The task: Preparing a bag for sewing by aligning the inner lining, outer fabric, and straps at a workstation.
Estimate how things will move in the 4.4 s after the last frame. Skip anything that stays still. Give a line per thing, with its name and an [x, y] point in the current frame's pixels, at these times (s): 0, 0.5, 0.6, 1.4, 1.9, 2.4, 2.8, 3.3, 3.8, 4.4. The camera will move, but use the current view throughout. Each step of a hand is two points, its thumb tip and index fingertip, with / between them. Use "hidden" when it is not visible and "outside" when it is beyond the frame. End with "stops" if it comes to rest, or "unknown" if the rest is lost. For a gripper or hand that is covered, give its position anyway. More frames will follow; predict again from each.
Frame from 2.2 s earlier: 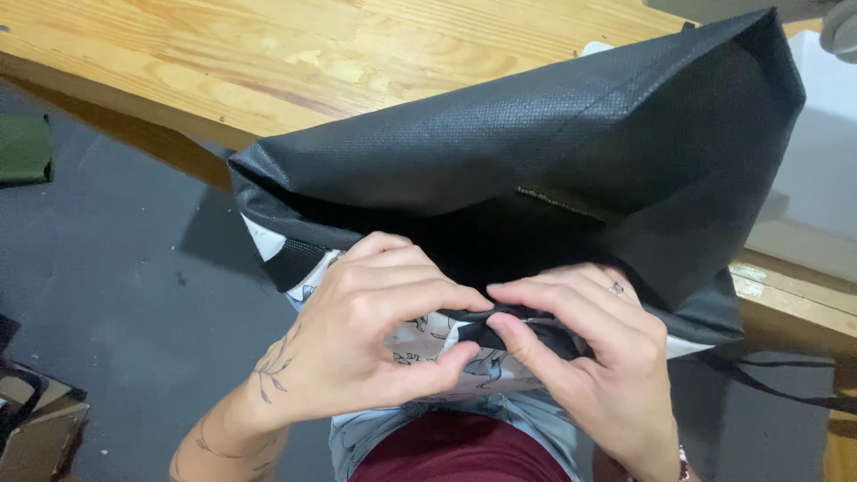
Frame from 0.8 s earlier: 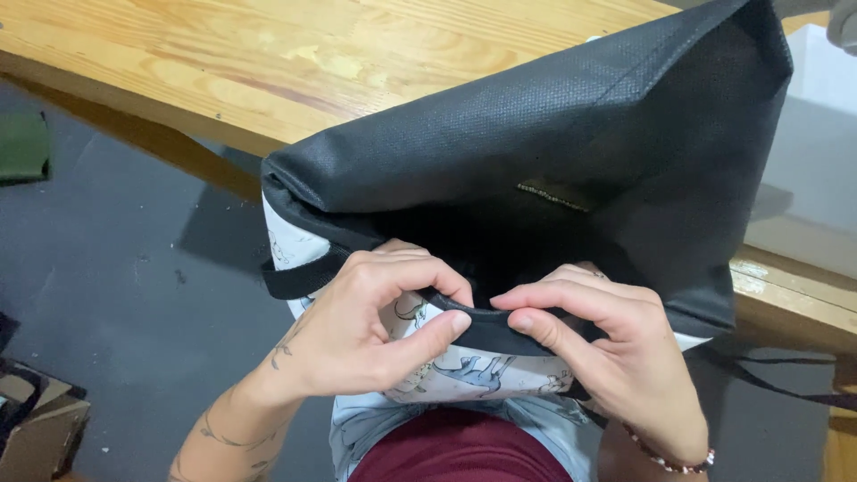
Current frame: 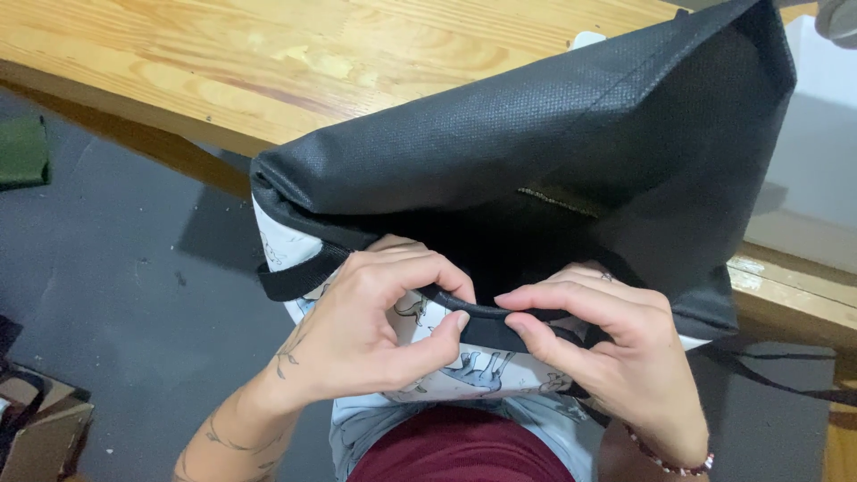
left hand: [469, 317]/[465, 311] [465, 308]/[458, 311] [465, 307]/[458, 309] [474, 337]/[470, 311] [473, 316]/[470, 312] [469, 314]/[472, 313] [471, 327]/[473, 308] [464, 334]/[453, 333] [437, 393]/[449, 391] [469, 334]/[458, 320]
right hand: [507, 323]/[504, 306] [518, 336]/[492, 324] [483, 365]/[491, 325] [494, 333]/[494, 319] [496, 342]/[522, 306] [518, 318]/[507, 305] [495, 340]/[500, 300] [493, 355]/[499, 328] [482, 393]/[491, 382] [498, 338]/[506, 324]

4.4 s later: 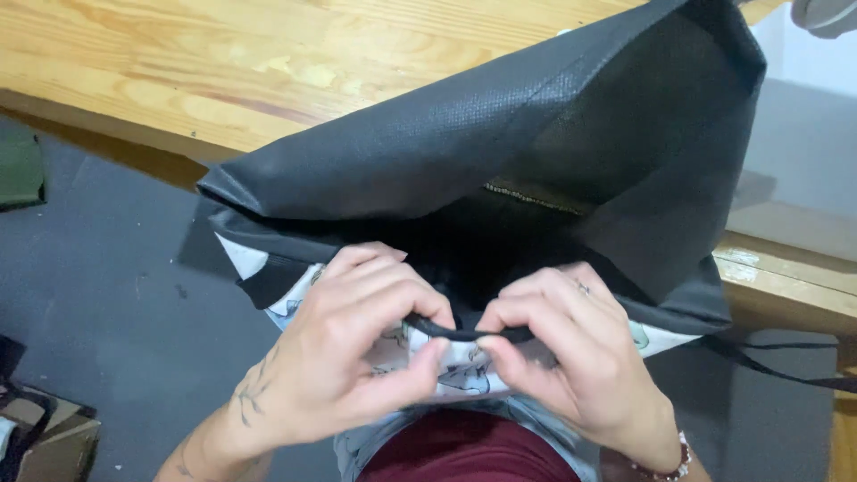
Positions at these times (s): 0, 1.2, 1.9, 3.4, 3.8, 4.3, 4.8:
left hand: [450, 343]/[439, 329] [439, 310]/[454, 287] [450, 318]/[452, 289] [452, 329]/[447, 311] [455, 339]/[462, 321] [454, 339]/[446, 334] [459, 336]/[451, 330]
right hand: [482, 344]/[490, 329] [495, 332]/[485, 323] [487, 340]/[477, 315] [508, 341]/[508, 319] [500, 342]/[496, 308] [489, 343]/[501, 323] [501, 339]/[511, 325]

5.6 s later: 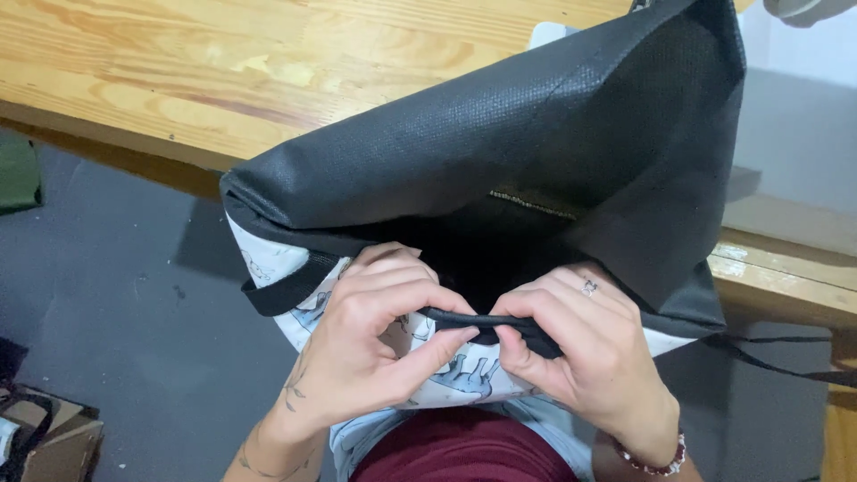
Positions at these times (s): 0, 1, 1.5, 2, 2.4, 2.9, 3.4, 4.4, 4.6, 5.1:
animal-print bag with black lining and straps: [490, 228] [508, 233] [516, 241] [502, 237] [506, 234] [502, 233] [503, 233] [492, 236] stops
left hand: [481, 327]/[467, 323] [490, 344]/[475, 338] [465, 337]/[485, 355] [489, 324]/[462, 319] [483, 333]/[466, 315] [481, 320]/[476, 299] [465, 310]/[459, 304] [453, 300]/[436, 285] [452, 303]/[438, 288] [451, 310]/[441, 295]
right hand: [493, 328]/[504, 317] [509, 349]/[514, 320] [540, 349]/[523, 341] [514, 325]/[508, 305] [513, 323]/[503, 309] [507, 323]/[507, 301] [504, 330]/[508, 302] [522, 313]/[503, 294] stops

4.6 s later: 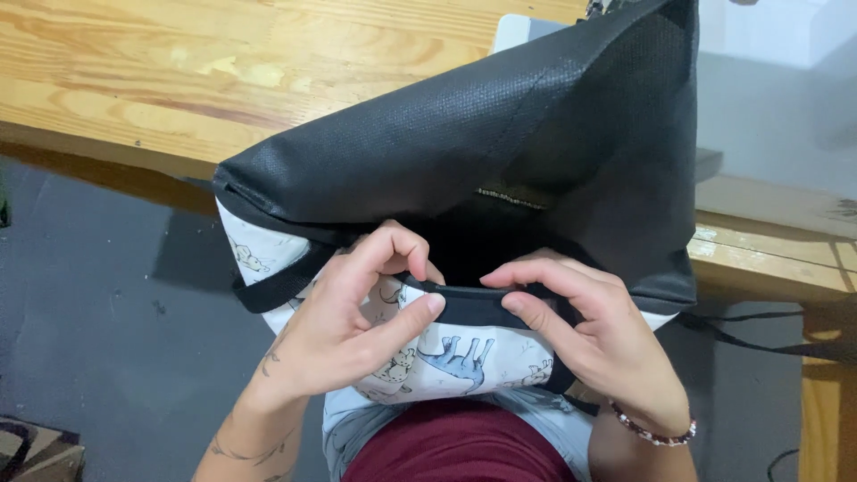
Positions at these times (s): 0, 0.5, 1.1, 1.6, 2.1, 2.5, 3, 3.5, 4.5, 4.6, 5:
animal-print bag with black lining and straps: [474, 225] [478, 228] [481, 229] [484, 227] [489, 227] [488, 230] [490, 229] [486, 227] [492, 230] [490, 230] [493, 236]
left hand: [436, 296]/[422, 281] [436, 303]/[425, 288] [442, 304]/[467, 300] [471, 308]/[472, 299] [466, 305]/[459, 289] [451, 290]/[455, 272] [460, 298]/[467, 273] [468, 313]/[472, 304] [471, 316]/[467, 295] [467, 319]/[466, 292] [463, 337]/[457, 313]
right hand: [508, 301]/[488, 284] [510, 305]/[494, 285] [516, 299]/[500, 297] [497, 313]/[505, 295] [501, 308]/[513, 295] [507, 298]/[516, 291] [505, 301]/[500, 286] [506, 308]/[492, 288] [495, 318]/[493, 302] [493, 320]/[491, 303] [491, 344]/[497, 316]

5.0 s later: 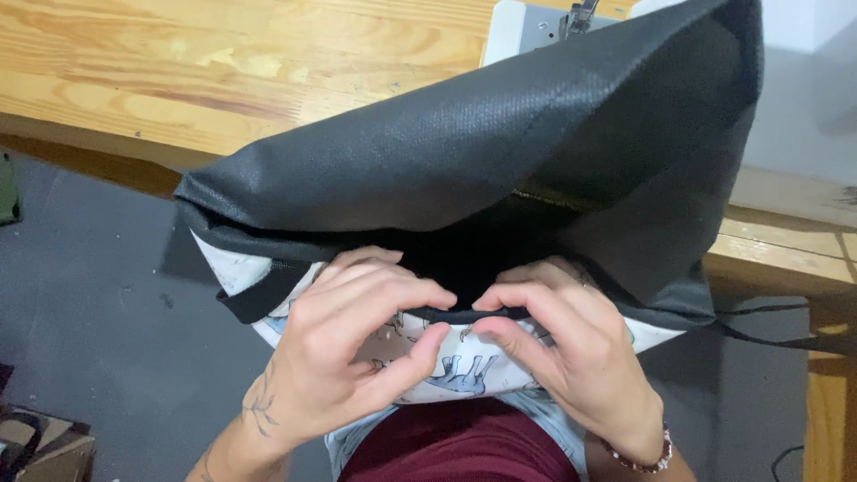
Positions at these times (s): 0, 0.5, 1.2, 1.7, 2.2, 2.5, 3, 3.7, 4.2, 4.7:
animal-print bag with black lining and straps: [482, 225] [482, 230] [479, 243] [481, 235] [476, 212] [475, 216] [477, 215] [475, 216] [464, 213] [451, 228]
left hand: [450, 325]/[444, 301] [442, 382]/[434, 364] [442, 402]/[451, 404] [447, 404]/[448, 387] [429, 316]/[455, 280] [429, 317]/[452, 276] [439, 324]/[457, 297] [463, 318]/[454, 312] [460, 319]/[446, 316] [446, 361]/[416, 341]
right hand: [480, 333]/[487, 306] [486, 366]/[487, 346] [492, 389]/[490, 392] [494, 388]/[498, 370] [485, 302]/[491, 299] [483, 303]/[491, 295] [495, 321]/[497, 302] [509, 327]/[496, 301] [505, 338]/[503, 309] [488, 334]/[491, 325]

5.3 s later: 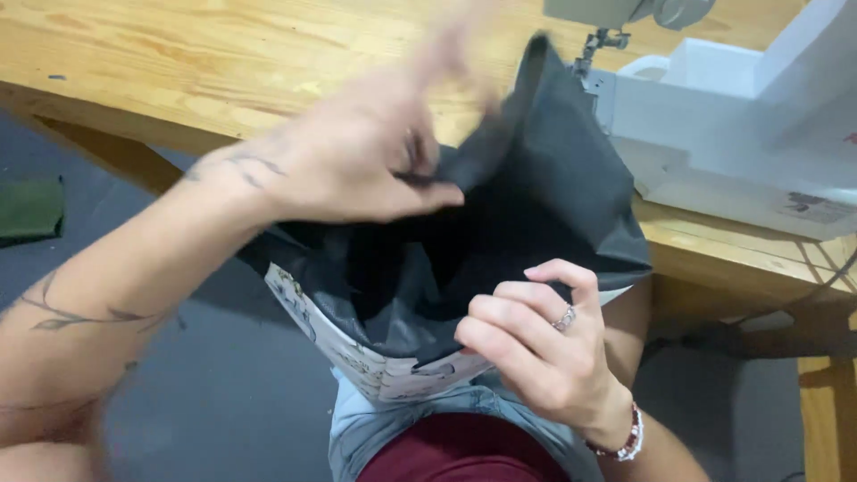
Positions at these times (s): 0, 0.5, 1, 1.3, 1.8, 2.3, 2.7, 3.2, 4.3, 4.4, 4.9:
animal-print bag with black lining and straps: [453, 248] [450, 270] [451, 261] [437, 267] [469, 244] [455, 250] [457, 251] [457, 250] [445, 259] [456, 257] [452, 226]
left hand: [429, 213]/[462, 140] [413, 292]/[431, 266] [563, 253]/[627, 214] [536, 260]/[531, 261] [523, 307]/[516, 278] [498, 312]/[491, 284] [475, 289]/[474, 280] [487, 282]/[479, 268] [549, 157]/[462, 153] [552, 149]/[491, 162] [529, 130]/[499, 147]
right hand: [475, 323]/[469, 329] [496, 352]/[491, 339] [507, 334]/[498, 323] [503, 328]/[500, 325] [541, 287]/[538, 289] [520, 292]/[521, 284] [522, 293]/[518, 282] [524, 284]/[521, 277] [473, 322]/[480, 319] [488, 302]/[497, 298] [495, 261]/[497, 259]

